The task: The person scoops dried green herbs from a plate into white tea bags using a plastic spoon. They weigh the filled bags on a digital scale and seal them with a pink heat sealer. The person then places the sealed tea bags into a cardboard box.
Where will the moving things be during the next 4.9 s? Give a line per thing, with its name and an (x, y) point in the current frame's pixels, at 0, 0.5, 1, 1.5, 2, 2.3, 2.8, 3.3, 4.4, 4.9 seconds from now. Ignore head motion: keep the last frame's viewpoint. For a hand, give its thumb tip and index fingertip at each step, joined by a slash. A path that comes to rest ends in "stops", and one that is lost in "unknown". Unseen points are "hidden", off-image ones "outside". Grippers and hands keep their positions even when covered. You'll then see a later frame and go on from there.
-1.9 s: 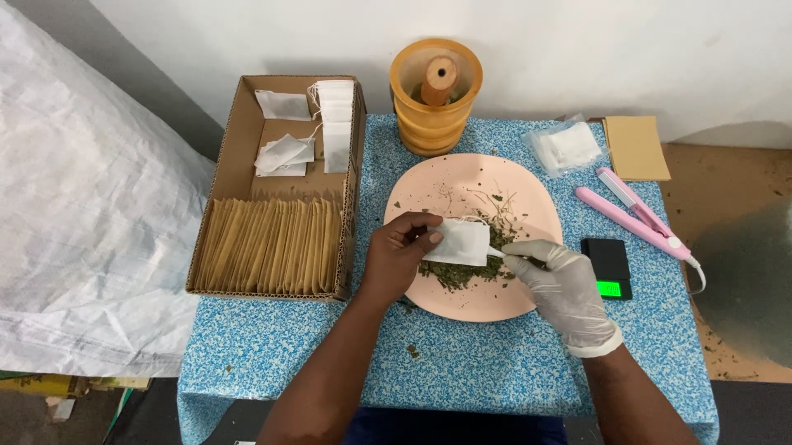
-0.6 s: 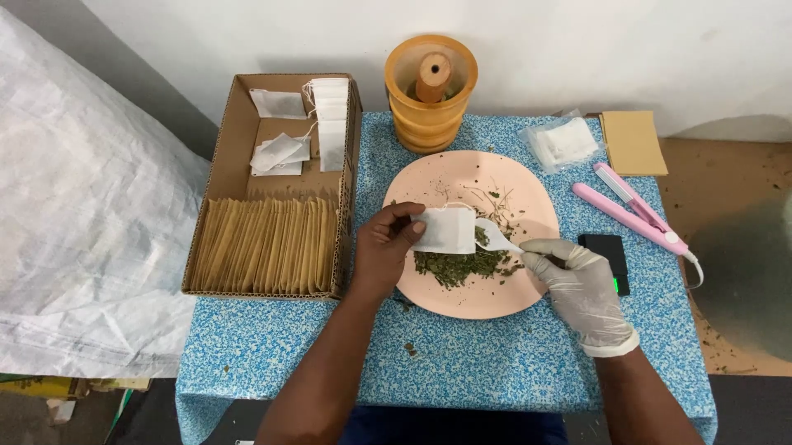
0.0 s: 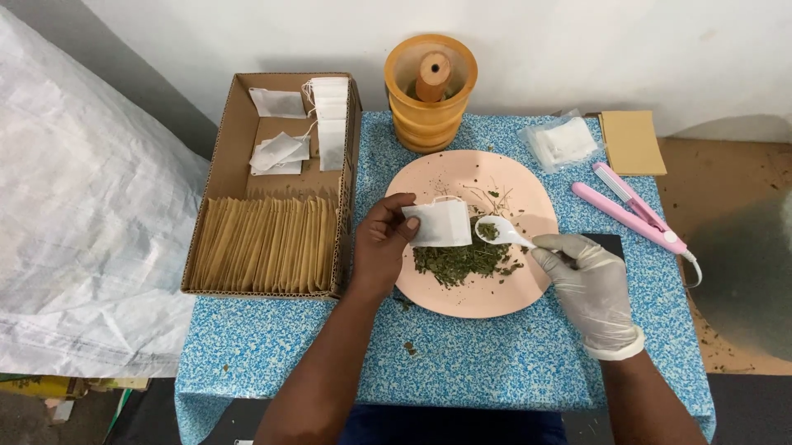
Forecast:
white tea bag with string: (439, 224) (440, 212) (430, 207) (435, 212) (446, 227) (445, 219) (438, 218) (433, 226) (450, 242) (446, 234)
white plastic spoon: (520, 240) (521, 232) (489, 252) (476, 253) (471, 254) (471, 254) (486, 257) (501, 244) (497, 237) (500, 237)
left hand: (411, 219)/(412, 201) (415, 222)/(411, 198) (420, 225)/(418, 206) (432, 227)/(422, 224) (448, 239)/(448, 208) (444, 239)/(443, 215) (431, 229)/(435, 218) (431, 220)/(437, 221) (444, 242)/(445, 221) (432, 234)/(428, 205)
right hand: (531, 250)/(533, 242) (533, 244)/(540, 234) (502, 261)/(503, 251) (480, 245)/(484, 227) (465, 230)/(467, 222) (478, 236)/(478, 225) (501, 261)/(507, 258) (512, 253)/(517, 247) (513, 230)/(515, 235) (518, 247)/(514, 239)

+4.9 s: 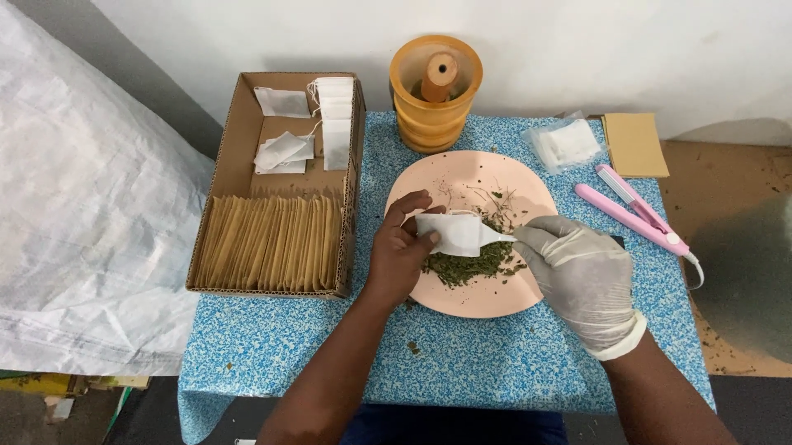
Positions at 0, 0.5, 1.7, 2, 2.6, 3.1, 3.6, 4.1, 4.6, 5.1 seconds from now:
white tea bag with string: (449, 234) (463, 225) (471, 232) (468, 230) (464, 228) (454, 214) (425, 202) (457, 220) (465, 232) (486, 232)
white plastic spoon: (504, 237) (511, 229) (508, 242) (508, 240) (513, 241) (530, 234) (484, 251) (469, 254) stops
left hand: (435, 233)/(432, 204) (437, 232)/(438, 212) (443, 236)/(443, 213) (439, 233)/(441, 210) (435, 231)/(437, 208) (425, 225)/(422, 202) (427, 227)/(416, 196) (457, 246)/(455, 214) (456, 240)/(458, 219) (449, 230)/(454, 224)
right hand: (522, 247)/(517, 239) (525, 241)/(525, 232) (513, 246)/(516, 240) (515, 245)/(520, 237) (514, 246)/(518, 238) (535, 242)/(539, 235) (498, 258)/(502, 245) (471, 225)/(484, 207) (485, 233)/(488, 224) (493, 240)/(497, 235)

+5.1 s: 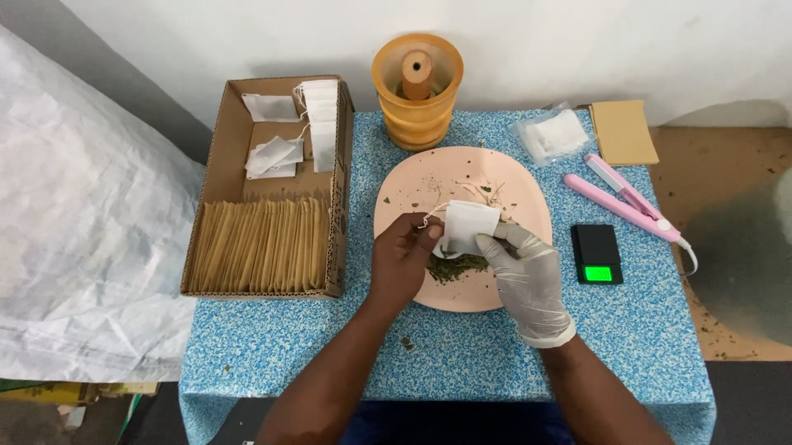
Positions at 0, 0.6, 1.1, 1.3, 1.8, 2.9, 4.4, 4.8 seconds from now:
white tea bag with string: (469, 227) (490, 236) (493, 237) (494, 238) (484, 246) (434, 228) (427, 233) (427, 233)
left hand: (431, 227)/(437, 222) (475, 248)/(475, 243) (498, 268)/(494, 268) (502, 271)/(496, 273) (454, 260)/(445, 240) (421, 226)/(421, 221) (411, 233)/(411, 228) (411, 232)/(411, 229)
right hand: (476, 235)/(481, 231) (490, 238)/(490, 235) (488, 245)/(486, 240) (488, 245)/(486, 235) (493, 248)/(490, 240) (623, 255)/(607, 238) (650, 247)/(624, 231) (684, 283)/(655, 240)

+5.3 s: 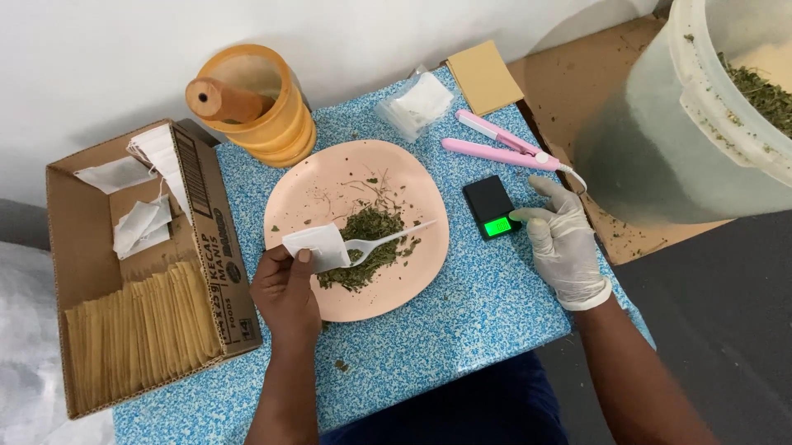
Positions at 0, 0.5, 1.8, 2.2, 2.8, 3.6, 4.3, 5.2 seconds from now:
white tea bag with string: (318, 247) (320, 248) (365, 237) (476, 186) (488, 189) stops
left hand: (300, 254)/(300, 249) (302, 255)/(301, 251) (341, 258)/(337, 245) (293, 291)/(297, 277) (307, 292)/(311, 283) (309, 290)/(312, 282) (315, 287)/(318, 278) (320, 290)/(318, 279)
right hand: (529, 218)/(510, 211) (523, 217)/(512, 207) (388, 251)/(393, 218) (494, 203)/(501, 167) (503, 203)/(514, 167) (529, 181)/(531, 166) stops

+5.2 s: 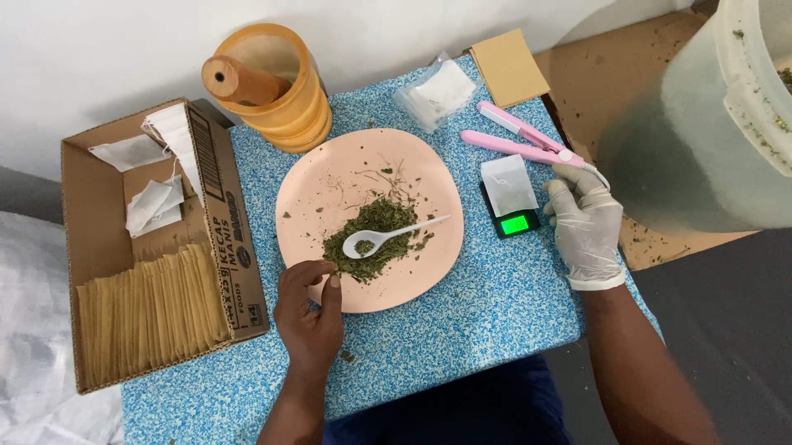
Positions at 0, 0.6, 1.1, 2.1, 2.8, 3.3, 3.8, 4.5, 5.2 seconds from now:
white tea bag with string: (509, 185) (509, 185) (509, 185) (511, 204) (390, 255) (355, 254) stops
left hand: (332, 280)/(330, 268) (333, 279)/(330, 268) (334, 279)/(330, 267) (335, 285)/(336, 271) (384, 260)/(386, 246) (342, 262)/(346, 249) (348, 260)/(352, 250) stops
right hand: (553, 181)/(550, 165) (552, 182)/(550, 164) (551, 182)/(549, 165) (537, 202)/(548, 172) (423, 255)/(426, 230) (533, 213)/(520, 187) (520, 210)/(507, 189) (521, 208)/(509, 189) (559, 213)/(531, 208)

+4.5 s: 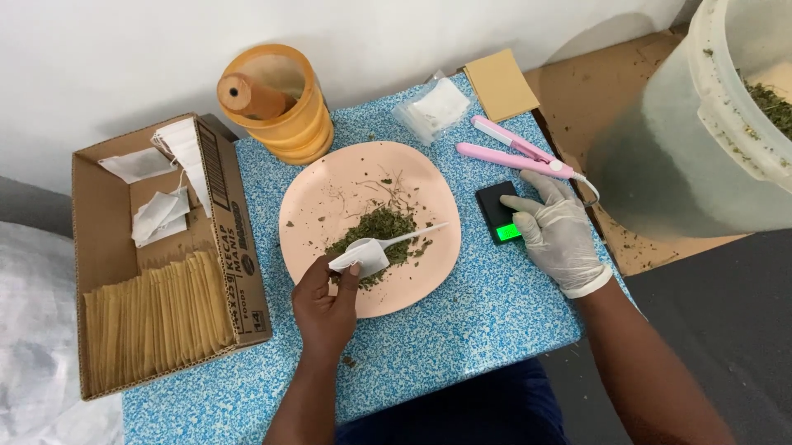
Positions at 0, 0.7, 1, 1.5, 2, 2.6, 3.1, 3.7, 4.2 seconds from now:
white tea bag with string: (361, 257) (360, 257) (361, 257) (360, 257) (368, 254) (389, 248) (495, 184) (502, 190) (498, 194)
left hand: (351, 264)/(354, 256) (351, 263)/(355, 255) (351, 264)/(355, 256) (352, 262)/(357, 257) (358, 261)/(359, 255) (383, 257)/(386, 252) (327, 267)/(332, 257) stops
right hand: (513, 213)/(502, 197) (549, 216)/(523, 213) (543, 218)/(520, 215) (530, 213)/(521, 213) (509, 215)/(504, 207) (412, 259)/(416, 231) (511, 196)/(521, 164) (515, 195)/(528, 165) (513, 198)/(527, 171)

